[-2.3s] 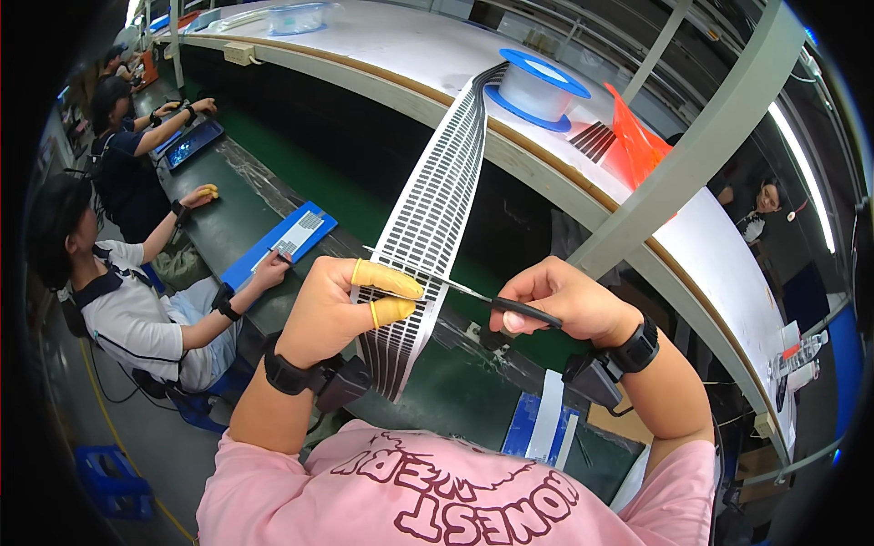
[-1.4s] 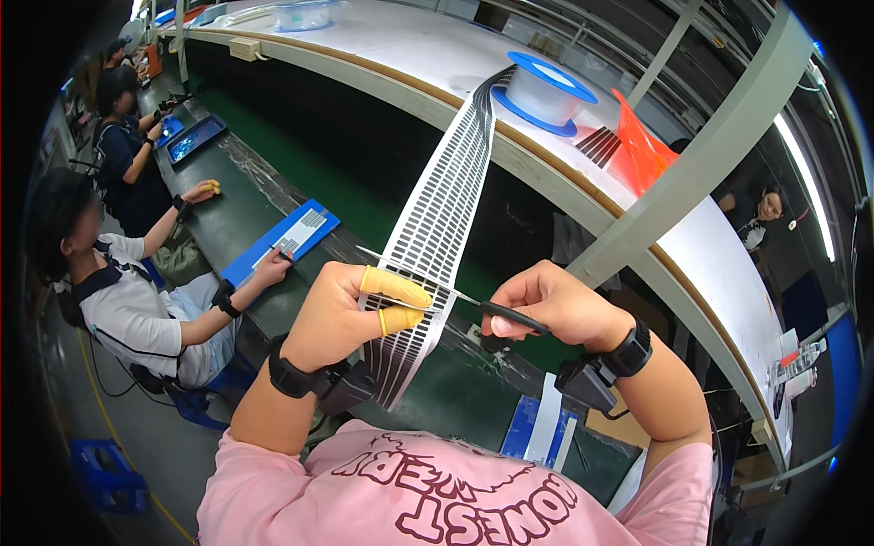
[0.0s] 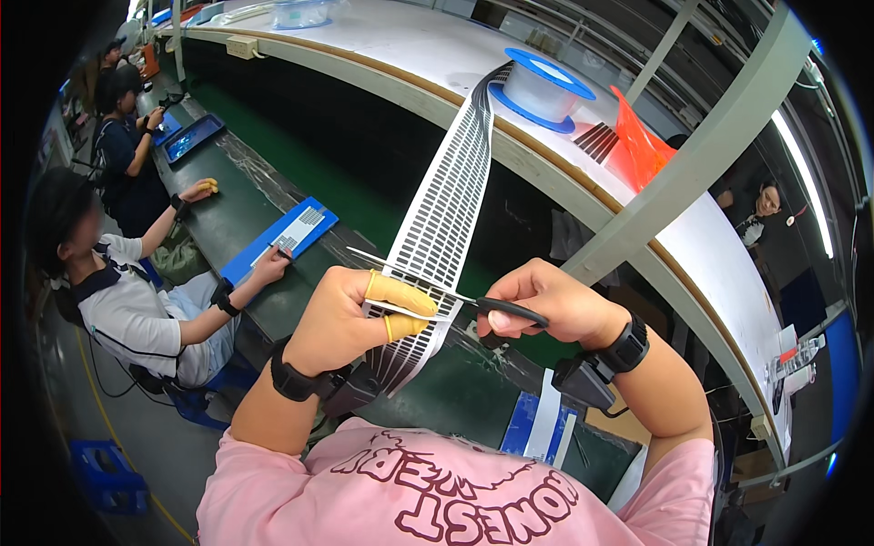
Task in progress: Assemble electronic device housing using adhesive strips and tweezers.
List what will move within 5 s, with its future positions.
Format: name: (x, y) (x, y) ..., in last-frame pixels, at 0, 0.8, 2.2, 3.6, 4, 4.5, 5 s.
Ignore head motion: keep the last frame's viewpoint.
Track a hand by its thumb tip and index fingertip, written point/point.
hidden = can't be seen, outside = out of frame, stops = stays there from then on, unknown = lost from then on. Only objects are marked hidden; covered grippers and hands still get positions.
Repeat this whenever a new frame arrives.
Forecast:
black-handled scissors: (464, 299) (475, 291) (594, 25) (586, 344) (554, 322) (500, 299) (487, 280)
blue spool of adhesive pads: (541, 90) (541, 90) (532, 75) (523, 71) stops
long white tape with black adhesive pads: (448, 191) (439, 157) (487, 73) (476, 137) (469, 163) (459, 170) (456, 173)
bunch of cut adhesive pad strips: hidden (430, 368) (416, 137) (439, 266) (426, 299) (410, 329) (405, 325)
left hand: (422, 329)/(429, 307) (437, 366)/(448, 346) (465, 86)/(455, 71) (436, 211)/(441, 199) (421, 289)/(426, 269) (413, 297)/(414, 277) (417, 300)/(420, 280)
right hand: (483, 318)/(486, 332) (497, 313)/(492, 326) (569, 19)/(576, 40) (589, 369)/(562, 365) (559, 351)/(541, 347) (512, 313)/(513, 331) (503, 297)/(498, 309)

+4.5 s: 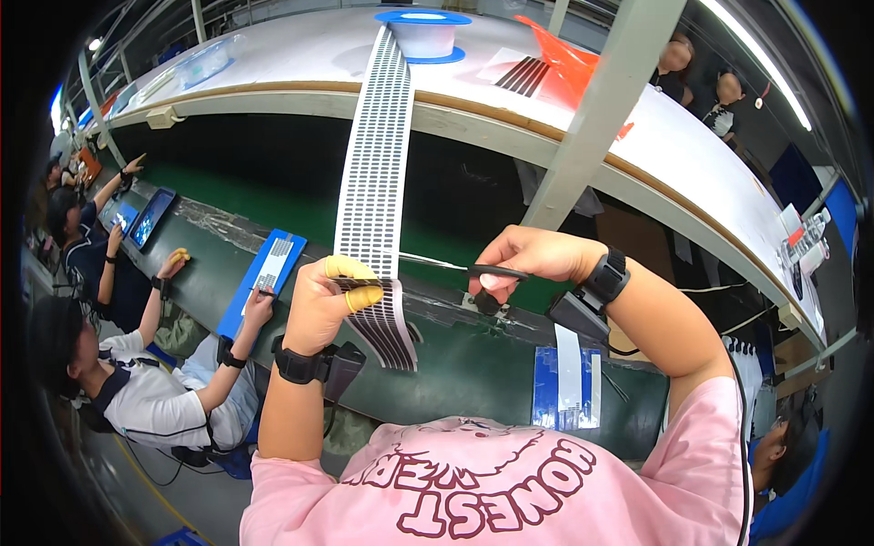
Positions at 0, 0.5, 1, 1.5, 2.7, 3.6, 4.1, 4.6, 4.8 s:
black-handled scissors: (464, 269) (443, 255) (449, 257) (447, 254) (441, 254) (409, 258) (390, 259) (380, 258) (378, 254)
long white tape with black adhesive pads: (377, 157) (373, 161) (375, 161) (373, 159) (371, 155) (369, 154) (366, 153) (365, 148) (359, 141)
left hand: (378, 295)/(372, 276) (382, 297)/(377, 278) (387, 297)/(379, 277) (384, 296)/(376, 278) (382, 297)/(374, 279) (385, 302)/(378, 286) (388, 301)/(381, 285) (387, 302)/(380, 286) (390, 308)/(385, 290)
right hand: (479, 281)/(491, 297) (462, 268)/(466, 280) (471, 271)/(474, 280) (463, 263)/(479, 283) (462, 266)/(478, 281) (428, 267)/(452, 284) (416, 268)/(432, 285) (402, 270)/(424, 284) (399, 268)/(418, 283)

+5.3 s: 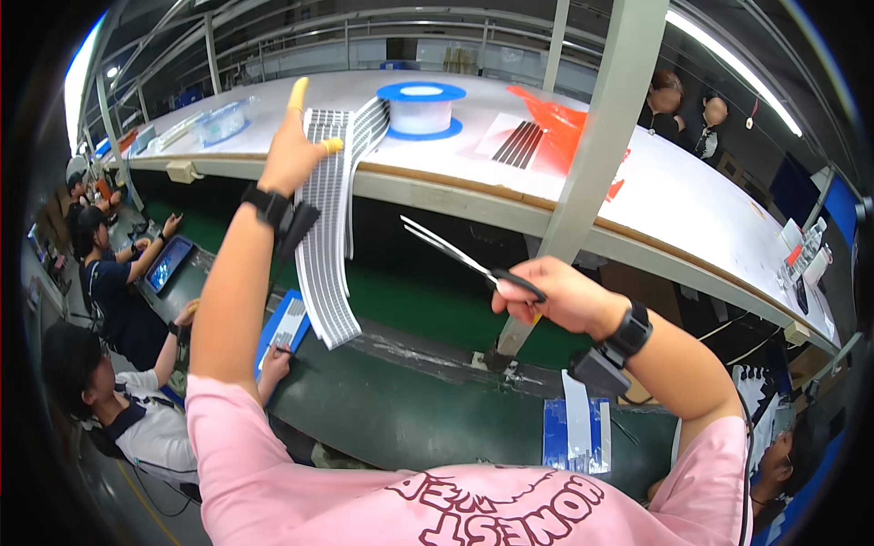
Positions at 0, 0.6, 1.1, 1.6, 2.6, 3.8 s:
black-handled scissors: (483, 270) (596, 330) (609, 349) (565, 374) (466, 349) (461, 346)
long white tape with black adhesive pads: (363, 136) (369, 134) (457, 146) (387, 193) (400, 246) (396, 238)
bunch of cut adhesive pad strips: (324, 239) (342, 204) (448, 213) (351, 287) (397, 400) (398, 402)
left hand: (337, 145)/(307, 86) (373, 128)/(371, 126) (470, 118)/(465, 112) (356, 285)/(358, 265) (403, 383)/(396, 364) (402, 382)/(392, 365)
right hand: (498, 284)/(504, 309) (619, 359)/(602, 357) (634, 382)/(612, 379) (582, 402)/(568, 398) (483, 369)/(478, 370) (482, 356)/(488, 377)

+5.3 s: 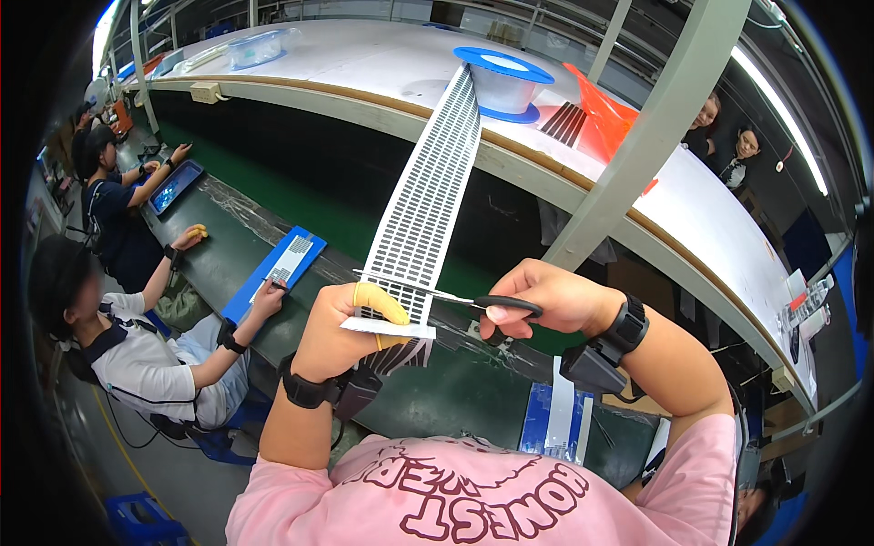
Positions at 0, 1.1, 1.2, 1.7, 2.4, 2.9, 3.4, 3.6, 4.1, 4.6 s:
black-handled scissors: (464, 300) (422, 297) (421, 298) (424, 304) (523, 306) (587, 300) (535, 290) (545, 318) (512, 77) (497, 136)
blue spool of adhesive pads: (501, 83) (501, 83) (501, 83) (501, 83) (501, 83) (501, 83) (501, 83) (501, 83) (501, 83) (484, 72)
long white tape with black adhesive pads: (429, 188) (427, 187) (431, 184) (435, 176) (446, 89) (435, 89) (408, 70) (399, 65) (416, 100) (436, 91)
bunch of cut adhesive pad strips: (396, 349) (404, 368) (406, 371) (408, 360) (369, 206) (395, 169) (369, 147) (361, 141) (406, 161) (390, 184)
left hand: (407, 335)/(401, 320) (414, 346)/(410, 330) (413, 348)/(411, 333) (414, 356)/(412, 340) (414, 126)/(416, 51) (426, 90)/(434, 72) unknown
right hand: (488, 316)/(486, 333) (445, 308)/(458, 332) (444, 308)/(460, 331) (441, 318)/(457, 338) (538, 327)/(531, 347) (594, 332)/(585, 345) (534, 314)/(515, 343) (546, 340)/(526, 363) (497, 110)/(483, 137) (521, 21)/(522, 41)

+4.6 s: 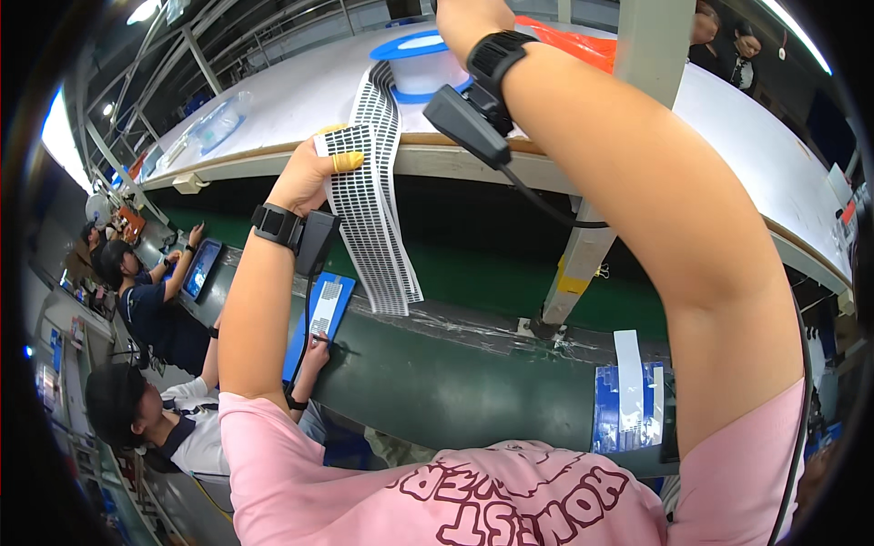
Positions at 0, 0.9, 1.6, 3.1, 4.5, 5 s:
black-handled scissors: (435, 154) (456, 276) (407, 262) (388, 255) (367, 265) (358, 271)
blue spool of adhesive pads: (423, 66) (378, 80) stops
long white tape with black adhesive pads: (380, 109) (332, 187) (332, 194) hidden (340, 197) (343, 198)
bunch of cut adhesive pad strips: (371, 225) (376, 339) (357, 329) hidden (351, 346) (352, 350)
left hand: (358, 157)/(361, 131) (337, 294)/(338, 253) (329, 306)/(307, 258) unknown
right hand: outside/(446, 15) (475, 290)/(486, 311) (427, 268)/(443, 292) (405, 261)/(435, 271) (383, 268)/(413, 282) (374, 273)/(406, 288)

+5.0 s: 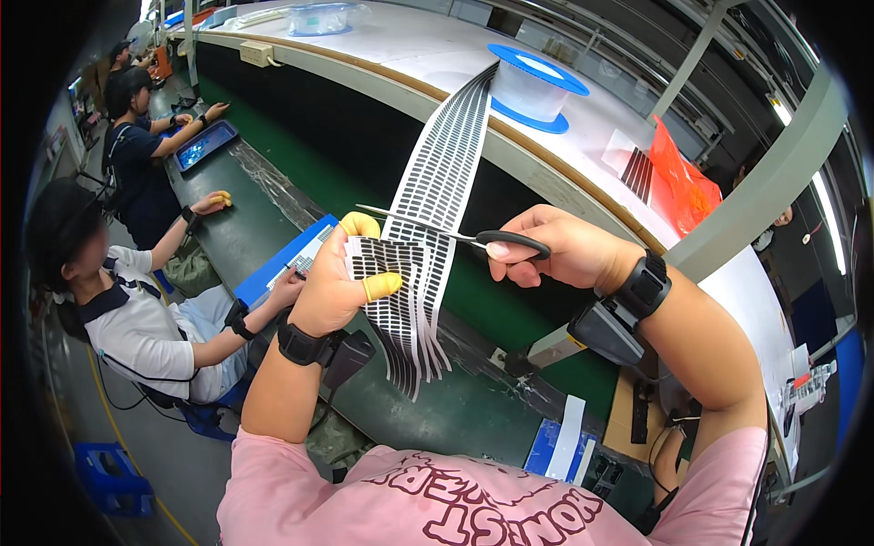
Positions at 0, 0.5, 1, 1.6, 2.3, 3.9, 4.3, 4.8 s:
black-handled scissors: (467, 240) (451, 237) (440, 233) (441, 222) (554, 397) (555, 109) (559, 101) hidden
bunch of cut adhesive pad strips: (400, 311) (397, 314) (399, 312) (409, 301) (600, 186) hidden (632, 176) (632, 176)
left hand: (399, 282)/(377, 239) (398, 284)/(375, 243) (401, 283)/(378, 245) (407, 294)/(386, 255) (607, 80)/(607, 53) (418, 159)/(424, 112) (439, 441)/(450, 436) (455, 467)/(476, 446)
right hand: (491, 251)/(500, 278) (474, 247)/(494, 273) (463, 242)/(479, 271) (469, 220)/(479, 253) (577, 424)/(565, 434) (566, 89)/(564, 88) (478, 471)/(475, 467) (610, 531)/(610, 530)

